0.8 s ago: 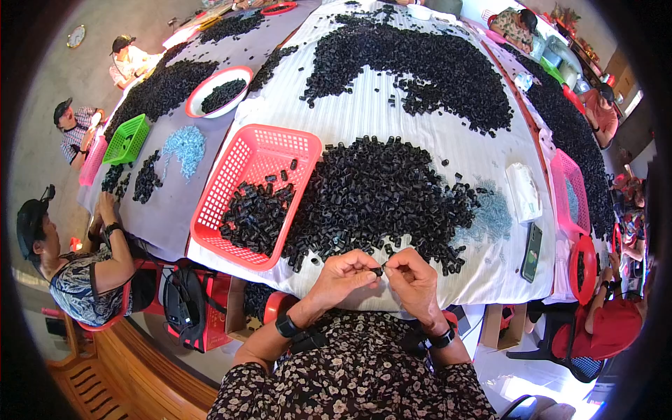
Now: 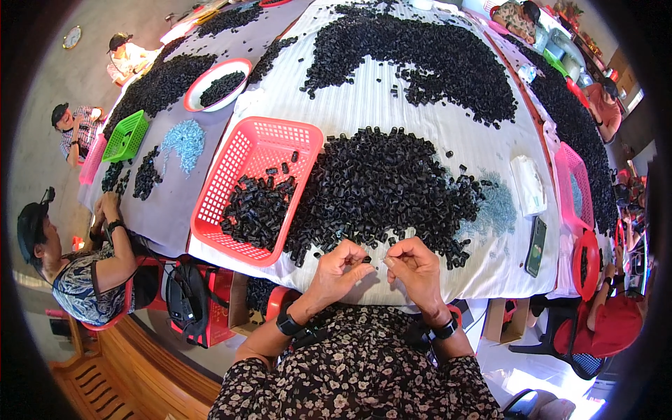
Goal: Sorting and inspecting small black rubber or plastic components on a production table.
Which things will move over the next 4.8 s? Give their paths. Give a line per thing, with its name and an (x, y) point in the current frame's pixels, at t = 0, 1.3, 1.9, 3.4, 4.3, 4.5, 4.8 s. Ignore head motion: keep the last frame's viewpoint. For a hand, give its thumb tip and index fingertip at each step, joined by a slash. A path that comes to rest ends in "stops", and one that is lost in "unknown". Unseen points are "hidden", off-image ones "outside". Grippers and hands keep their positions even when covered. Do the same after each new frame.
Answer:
small black plastic cap: (366, 259) (378, 282) (375, 276) (372, 275) (375, 266) stops
left hand: (370, 267)/(368, 258) (374, 282)/(377, 281) (371, 282)/(375, 276) (368, 274)/(373, 274) (368, 268)/(372, 263) (368, 271)/(372, 267) (369, 269)/(370, 269)
right hand: (388, 260)/(392, 254) (386, 287)/(386, 282) (381, 274)/(383, 278) (399, 234)/(400, 233) (383, 266)/(382, 258) (381, 270)/(380, 261) (373, 273)/(373, 262)

